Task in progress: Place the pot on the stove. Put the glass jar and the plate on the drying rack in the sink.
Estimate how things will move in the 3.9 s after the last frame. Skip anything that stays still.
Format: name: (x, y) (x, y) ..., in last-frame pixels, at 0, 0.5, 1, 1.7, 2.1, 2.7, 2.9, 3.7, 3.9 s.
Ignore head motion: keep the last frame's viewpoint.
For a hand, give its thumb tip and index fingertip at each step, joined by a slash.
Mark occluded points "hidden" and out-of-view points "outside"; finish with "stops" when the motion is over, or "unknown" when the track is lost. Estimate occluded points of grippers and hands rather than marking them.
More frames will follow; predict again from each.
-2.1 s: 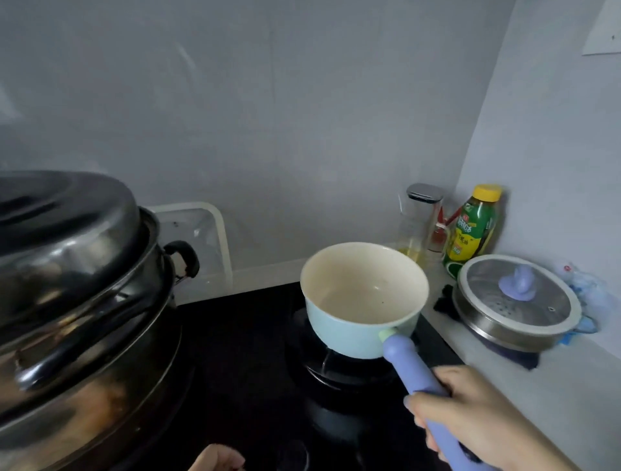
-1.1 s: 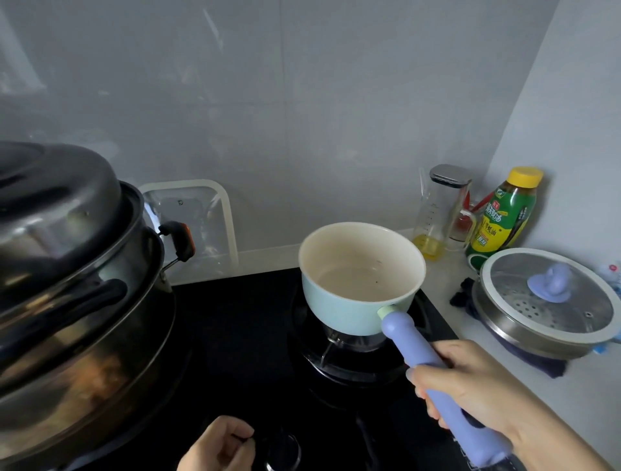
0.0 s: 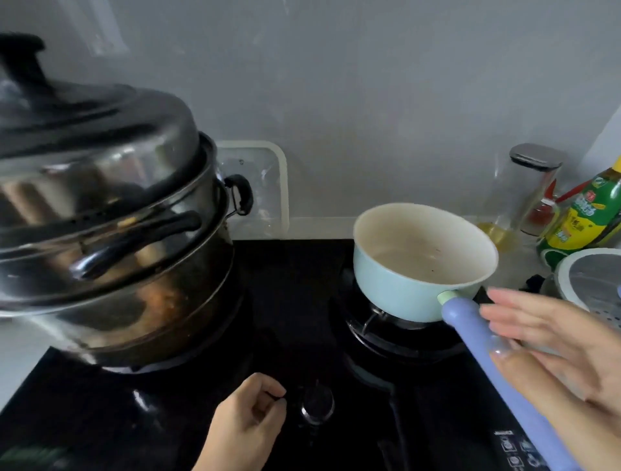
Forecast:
left hand: (282, 404)/(287, 403) outside unknown
right hand: (455, 347)/(461, 311) outside unknown

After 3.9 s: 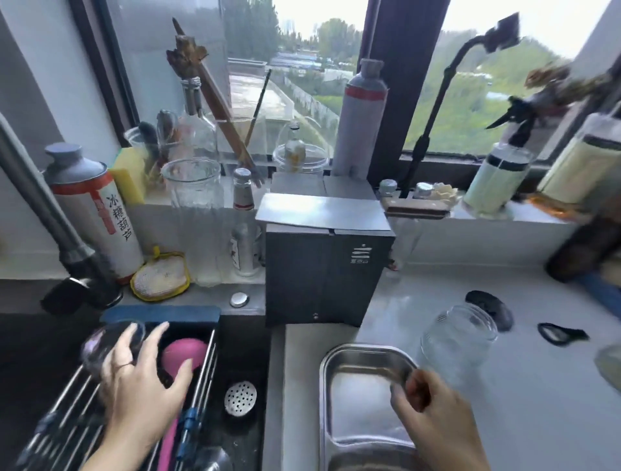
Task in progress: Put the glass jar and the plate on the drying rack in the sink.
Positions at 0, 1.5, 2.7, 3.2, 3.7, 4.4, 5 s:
clear ribbed glass jar: (458, 343) (388, 407) (128, 458) (80, 469) outside outside outside
yellowish ribbed glass jar: (610, 365) outside (473, 351) (127, 424) (75, 427) (65, 422) (57, 445)
left hand: (195, 357)/(170, 327) outside/(439, 386) outside/(70, 447) outside outside outside outside/(264, 426)
right hand: (388, 388)/(408, 398) outside (435, 378)/(468, 335) outside/(155, 361) (81, 470)/(80, 385) (94, 440)/(104, 375) (336, 427)/(339, 392)

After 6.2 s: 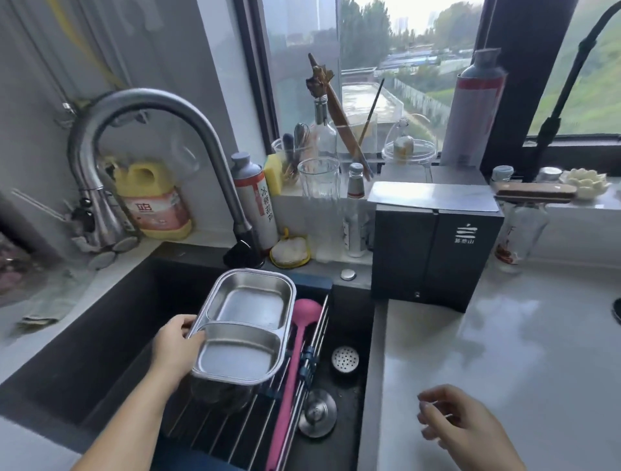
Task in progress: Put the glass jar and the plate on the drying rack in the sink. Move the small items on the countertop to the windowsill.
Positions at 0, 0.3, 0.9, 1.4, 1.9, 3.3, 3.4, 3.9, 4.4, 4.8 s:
divided steel plate: (243, 325) (247, 319) (250, 309) hidden hidden hidden hidden (228, 295) stops
black bottle opener: hidden hidden outside outside outside outside outside (613, 246) (445, 166) (443, 172)
small gold-rimmed bowl: hidden hidden hidden outside outside outside outside (517, 223) (409, 152) (413, 156)
left hand: (205, 333)/(202, 321) (210, 328)/(210, 317) (241, 318)/(234, 296) (618, 446)/(592, 405) outside outside outside (558, 250)/(494, 189) (431, 163)/(400, 136) (434, 171)/(405, 138)
right hand: (418, 413)/(415, 412) (411, 409)/(406, 408) (455, 434)/(451, 433) outside outside outside outside outside (453, 157)/(455, 158) (464, 161)/(461, 156)

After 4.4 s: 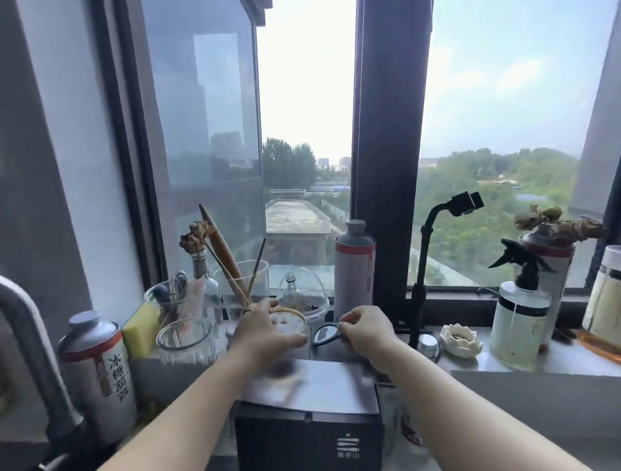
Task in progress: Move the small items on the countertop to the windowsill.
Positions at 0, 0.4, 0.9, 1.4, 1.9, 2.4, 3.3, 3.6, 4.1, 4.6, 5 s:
small bottle with pink cap and label: hidden hidden hidden hidden outside (476, 422) (460, 417) stops
round black lid: outside outside outside outside outside outside outside outside (612, 452) (579, 363) (588, 363)
left hand: (310, 336)/(280, 299) (314, 344)/(287, 301) outside outside outside outside outside outside outside outside outside
right hand: (336, 323)/(336, 328) (347, 327)/(346, 318) outside unknown

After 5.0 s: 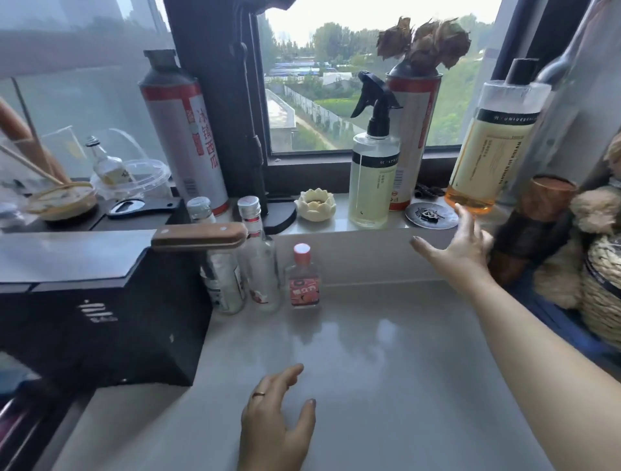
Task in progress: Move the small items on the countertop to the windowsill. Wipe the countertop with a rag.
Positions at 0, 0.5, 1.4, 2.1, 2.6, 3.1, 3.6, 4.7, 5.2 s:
left hand: (314, 399)/(309, 361) outside unknown
right hand: (412, 236)/(454, 206) outside unknown

